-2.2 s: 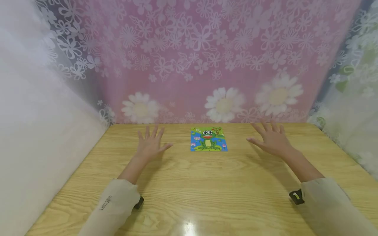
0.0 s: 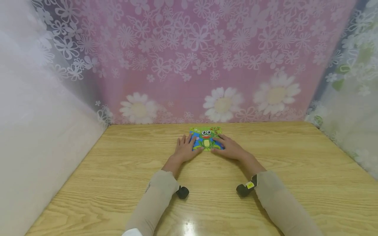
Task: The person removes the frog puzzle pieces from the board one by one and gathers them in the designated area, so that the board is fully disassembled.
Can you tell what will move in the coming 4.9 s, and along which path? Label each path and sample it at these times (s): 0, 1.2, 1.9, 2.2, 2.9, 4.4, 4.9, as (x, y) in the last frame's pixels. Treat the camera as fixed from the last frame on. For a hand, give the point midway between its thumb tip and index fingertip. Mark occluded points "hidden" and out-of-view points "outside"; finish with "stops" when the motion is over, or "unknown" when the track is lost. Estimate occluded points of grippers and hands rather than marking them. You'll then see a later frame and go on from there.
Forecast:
frog puzzle board: (207, 139) (206, 150) (206, 160) (207, 164) (208, 169) stops
green and blue corner puzzle piece: (196, 132) (193, 142) (193, 149) (193, 152) (194, 158) stops
frog eyes puzzle piece: (206, 132) (205, 143) (205, 150) (206, 154) (206, 160) hidden hidden
fruit tree corner puzzle piece: (216, 131) (216, 141) (217, 149) (218, 153) (219, 157) (221, 155) (221, 155)
blue puzzle piece with pink lotus: (197, 139) (194, 150) (194, 160) (194, 164) (195, 169) stops
left hand: (204, 142) (202, 154) (202, 164) unknown
right hand: (216, 144) (217, 156) (219, 167) (220, 172) (221, 179) (198, 155) (197, 155)

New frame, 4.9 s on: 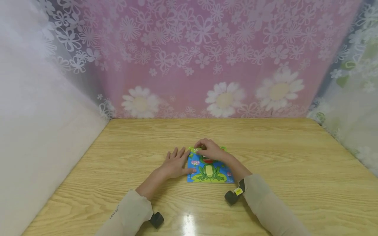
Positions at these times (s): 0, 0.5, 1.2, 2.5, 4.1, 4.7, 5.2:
green and blue corner puzzle piece: (196, 151) (197, 152) (197, 153) (232, 147) (237, 152) stops
right hand: (199, 151) (200, 153) (200, 152) (233, 146) (242, 149) (241, 149) (237, 148)

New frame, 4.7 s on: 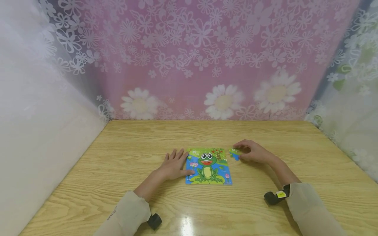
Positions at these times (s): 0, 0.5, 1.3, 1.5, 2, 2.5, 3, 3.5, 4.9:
frog eyes puzzle piece: (207, 155) (207, 155) (207, 155) (205, 155) (205, 155) (206, 155) (206, 155) (206, 155) (235, 150)
right hand: (239, 151) (236, 150) (209, 154) (208, 154) (207, 153) (209, 154) (209, 154) (209, 154) (239, 148)

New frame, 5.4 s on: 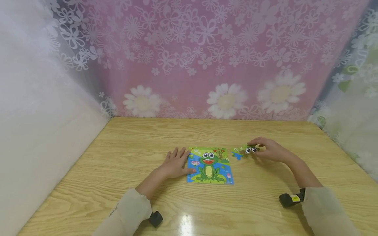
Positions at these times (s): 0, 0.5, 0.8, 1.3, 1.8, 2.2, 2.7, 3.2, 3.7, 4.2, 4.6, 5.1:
right hand: (253, 148) (257, 151) (257, 152) (257, 152) (253, 149) (237, 149) (224, 153) stops

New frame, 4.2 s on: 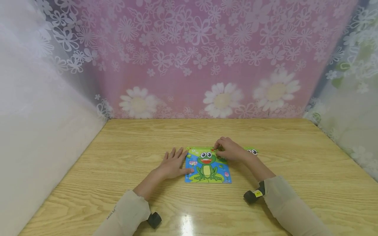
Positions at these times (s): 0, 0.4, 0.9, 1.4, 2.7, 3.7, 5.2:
fruit tree corner puzzle piece: (218, 151) (219, 152) (220, 152) (220, 152) (227, 148) (261, 148) (267, 152)
right hand: (219, 151) (219, 152) (220, 154) (221, 155) (229, 148) (262, 146) (270, 150)

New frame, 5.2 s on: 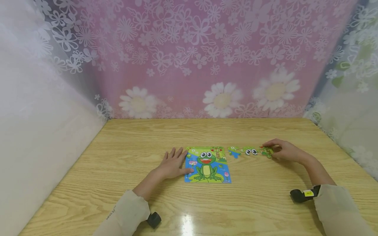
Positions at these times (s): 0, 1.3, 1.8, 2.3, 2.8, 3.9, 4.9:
right hand: (270, 150) (266, 146) (238, 147) (211, 154) (200, 161) stops

